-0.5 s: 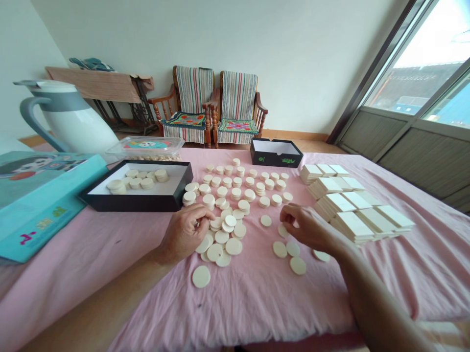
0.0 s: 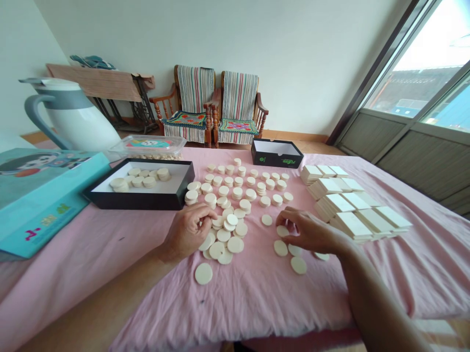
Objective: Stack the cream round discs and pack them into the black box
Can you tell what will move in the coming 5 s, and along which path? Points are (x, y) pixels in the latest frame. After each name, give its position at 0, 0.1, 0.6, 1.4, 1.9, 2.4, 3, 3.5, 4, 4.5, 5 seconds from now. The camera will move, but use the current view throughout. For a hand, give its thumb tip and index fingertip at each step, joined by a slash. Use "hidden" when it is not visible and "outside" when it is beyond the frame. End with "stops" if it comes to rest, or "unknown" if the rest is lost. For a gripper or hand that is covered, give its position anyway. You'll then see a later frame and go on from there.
cream round disc: (283, 231) (282, 227) (268, 218) (269, 215) (269, 215) (269, 215) hidden hidden hidden hidden hidden
cream round disc: (281, 248) (281, 248) (281, 248) (280, 246) (278, 243) (275, 220) (270, 215) (270, 215) (270, 215) (270, 215) hidden
cream round disc: (295, 249) (295, 249) (295, 249) (295, 249) (295, 249) (295, 249) (295, 249) (287, 220) stops
cream round disc: (298, 265) (298, 265) (298, 265) (298, 265) (298, 265) (298, 265) (298, 265) (286, 229) (283, 227) (283, 227) hidden
cream round disc: (322, 255) (322, 255) (322, 255) (322, 255) (322, 255) (322, 255) (322, 255) (317, 250) (313, 247) (296, 239) (270, 214)
right hand: (287, 236)/(282, 230) (284, 230)/(280, 225) (270, 222)/(266, 217) (284, 245)/(277, 236) (284, 229)/(278, 226) (279, 226)/(274, 221) (283, 217)/(282, 212) (295, 234)/(286, 227) (318, 251)/(308, 243) (302, 244)/(298, 240) (276, 216)/(271, 211)

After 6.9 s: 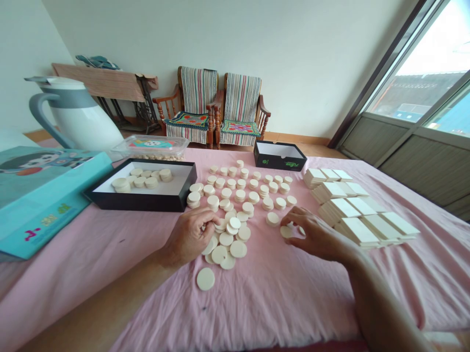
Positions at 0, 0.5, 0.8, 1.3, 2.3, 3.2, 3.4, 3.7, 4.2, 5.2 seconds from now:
cream round disc: (289, 221) (289, 221) (289, 221) (288, 220) (274, 214) (273, 215) (273, 217) (274, 217) (293, 209) (296, 209)
cream round disc: (286, 232) (279, 214) (274, 216) (273, 216) hidden hidden hidden hidden hidden hidden
cream round disc: (272, 222) (272, 222) (272, 222) (272, 222) (272, 222) (271, 221) (272, 221) (272, 222) (291, 213) (293, 214)
right hand: (289, 236)/(282, 229) (285, 220)/(278, 211) (284, 222)/(271, 212) (295, 224)/(286, 218) (288, 220)/(272, 208) (277, 225)/(267, 208) (277, 227)/(265, 210) (277, 226)/(266, 212) (295, 218)/(290, 208) (310, 235)/(300, 227)

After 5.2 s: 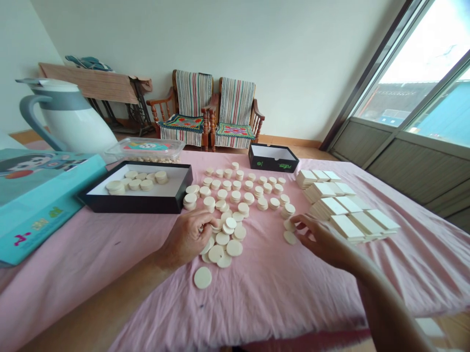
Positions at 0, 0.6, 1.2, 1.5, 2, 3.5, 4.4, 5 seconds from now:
cream round disc: (289, 225) (257, 246) stops
cream round disc: (289, 238) (253, 262) stops
left hand: (208, 224)/(217, 229) (209, 224)/(217, 229) (210, 224)/(218, 230) (210, 225)/(218, 231) (210, 225)/(219, 231) (208, 226)/(217, 232) (221, 231)/(231, 233) (214, 227)/(223, 231)
right hand: (303, 233)/(294, 225) (327, 240)/(319, 240) (312, 239)/(304, 238) (308, 244)/(297, 238) (322, 252)/(320, 254) (250, 215)/(239, 206) (248, 213)/(240, 208) (228, 205)/(220, 202)

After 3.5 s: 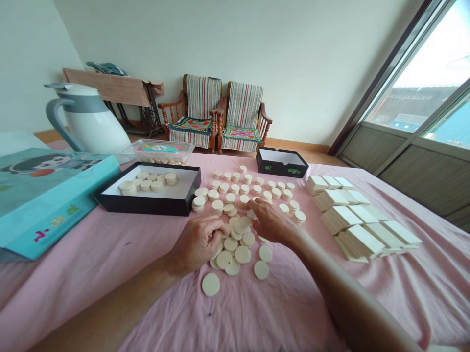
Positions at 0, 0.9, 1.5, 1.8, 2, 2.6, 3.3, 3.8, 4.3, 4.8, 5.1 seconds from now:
left hand: (216, 231)/(225, 237) (230, 236)/(240, 239) (223, 232)/(231, 236) (231, 236)/(237, 235) (237, 240)/(238, 233) (237, 241)/(234, 238) (237, 242)/(233, 242) (238, 241)/(239, 230) unknown
right hand: (259, 220)/(247, 211) (257, 219)/(249, 213) (236, 209)/(228, 206) (227, 209)/(227, 212) (228, 211)/(227, 213) (232, 214)/(231, 210) (233, 212)/(232, 209) (243, 216)/(235, 212) (245, 217)/(236, 216) (271, 228)/(262, 232) (276, 230)/(270, 233)

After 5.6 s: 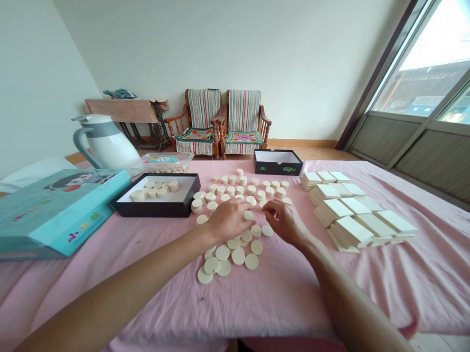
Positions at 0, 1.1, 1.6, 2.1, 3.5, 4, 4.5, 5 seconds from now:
cream round disc: (267, 231) (267, 231) (267, 231) (267, 231) (260, 230) (264, 221) hidden hidden
cream round disc: hidden hidden hidden hidden (245, 236) (245, 236) (246, 237) (261, 218)
left hand: (253, 220)/(251, 216) (248, 206)/(248, 204) (246, 202)/(261, 208) (245, 200)/(262, 200) (197, 215)/(202, 213) (199, 218)/(205, 215) stops
right hand: (268, 214)/(262, 215) (271, 212)/(266, 213) (273, 209)/(268, 212) (273, 216)/(268, 216) (258, 234)/(252, 227) (261, 224)/(257, 220) (248, 242)/(241, 235) (263, 219)/(261, 218)

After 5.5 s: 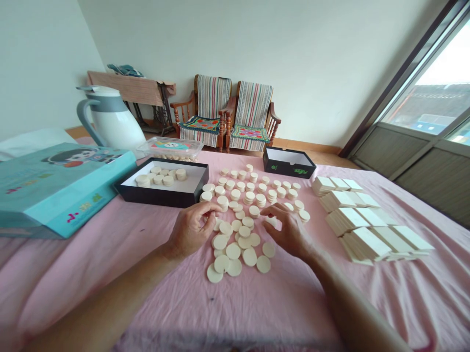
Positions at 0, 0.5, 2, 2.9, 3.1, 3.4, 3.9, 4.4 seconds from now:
right hand: (268, 222)/(261, 217) (236, 210)/(238, 206) (234, 207)/(236, 204) (244, 202)/(247, 201) (253, 211)/(251, 212) (244, 238)/(244, 230) (250, 241)/(245, 235) (252, 243)/(248, 238)

